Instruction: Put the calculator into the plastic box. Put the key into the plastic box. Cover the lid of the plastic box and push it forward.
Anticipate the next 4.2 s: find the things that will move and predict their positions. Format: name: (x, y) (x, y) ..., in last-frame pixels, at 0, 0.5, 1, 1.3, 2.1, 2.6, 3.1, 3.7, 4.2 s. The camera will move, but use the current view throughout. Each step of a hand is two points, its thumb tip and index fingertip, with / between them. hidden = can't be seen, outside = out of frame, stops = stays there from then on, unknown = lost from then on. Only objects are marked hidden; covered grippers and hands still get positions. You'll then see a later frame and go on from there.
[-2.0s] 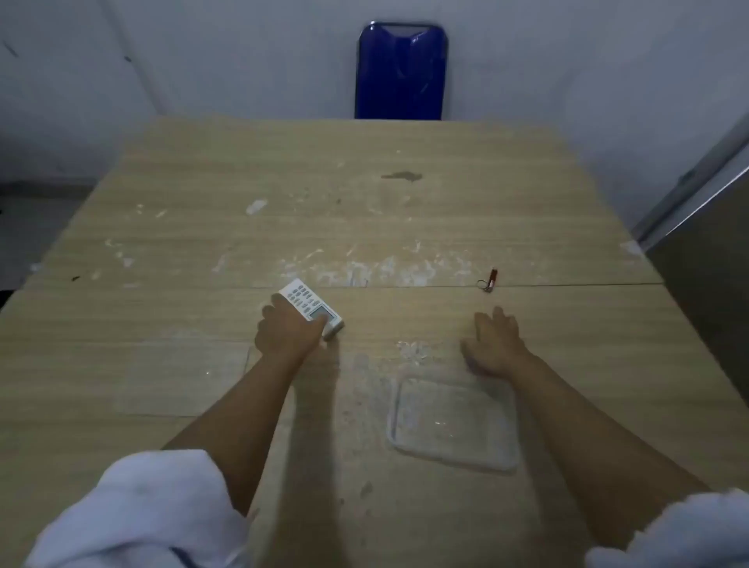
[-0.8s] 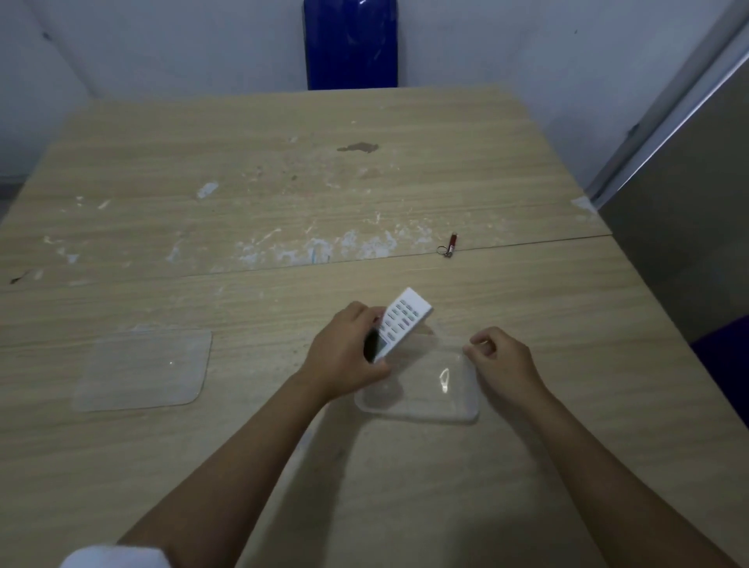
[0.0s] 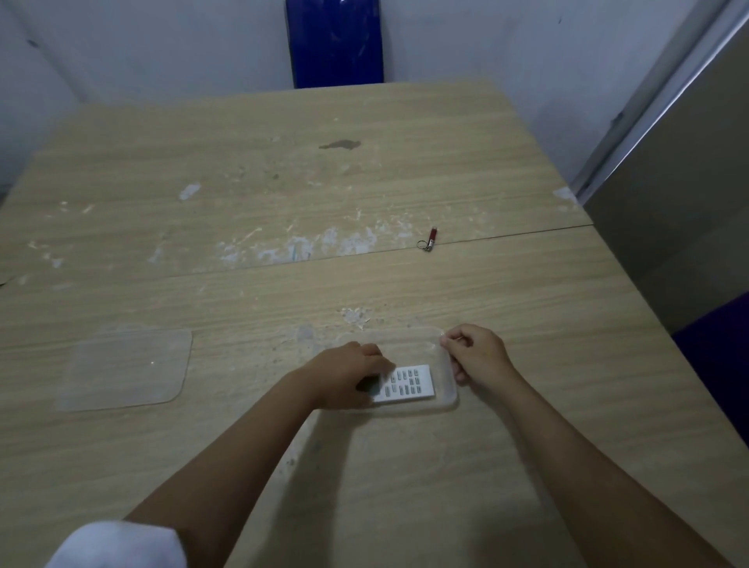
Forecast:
small red key with ring: (431, 240) (431, 240) (429, 237) (432, 253) (387, 360) (384, 365) stops
clear plastic lid: (125, 369) (125, 369) (125, 369) (125, 369) (125, 369) (125, 369) (125, 369) (138, 368) (186, 341)
left hand: (371, 395)/(392, 368) (359, 329)/(357, 324) (341, 320)/(338, 315) (341, 321)/(340, 321) (330, 351)/(333, 345) (310, 360)/(314, 354) (132, 378)/(132, 364) (113, 386)/(65, 365) (125, 341)/(127, 326)
right hand: (443, 342)/(441, 344) (446, 298)/(442, 300) (428, 254)/(424, 246) (437, 261)/(434, 261) (403, 351)/(393, 351) (385, 351)/(377, 349) (235, 405)/(257, 358) (232, 415)/(261, 356) (254, 333)/(270, 323)

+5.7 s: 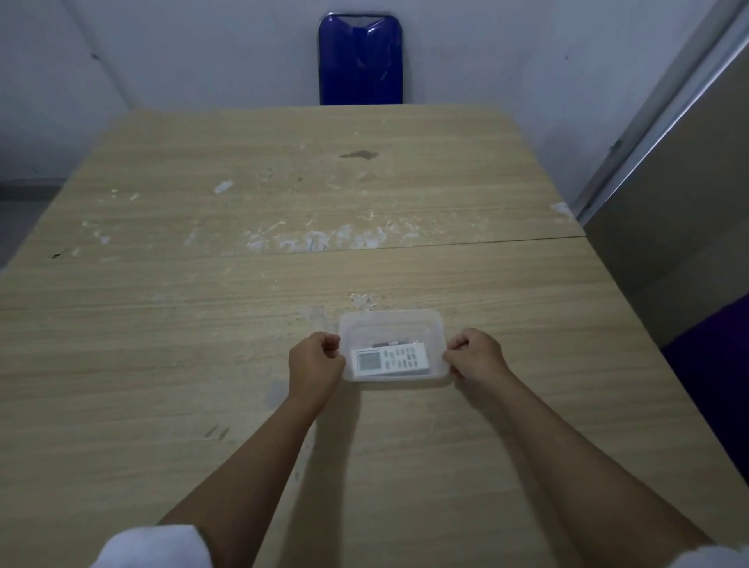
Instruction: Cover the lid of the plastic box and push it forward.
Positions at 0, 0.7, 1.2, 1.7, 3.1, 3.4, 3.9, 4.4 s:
white calculator-like remote: (390, 360) (390, 360) (390, 360) (390, 360) (471, 273) (485, 259) stops
small red key with ring: (389, 342) (389, 342) (389, 342) (389, 342) (465, 263) (478, 250) (478, 252) hidden
clear plastic box: (393, 353) (393, 353) (393, 353) (393, 353) (472, 264) (485, 250) stops
clear plastic lid: (393, 344) (389, 342) (385, 341) (386, 342) (473, 259) (486, 245) stops
left hand: (337, 358)/(335, 338) (387, 363)/(354, 313) (388, 358)/(359, 310) (396, 372)/(367, 308) (430, 277)/(429, 269) (448, 265)/(446, 258) (452, 261)/(437, 250) (427, 193)/(410, 181)
right hand: (450, 357)/(446, 352) (404, 348)/(421, 308) (401, 343)/(407, 306) (393, 344)/(396, 308) (520, 267)/(515, 266) (534, 253)/(526, 251) (530, 255)/(532, 248) (501, 175)/(505, 161)

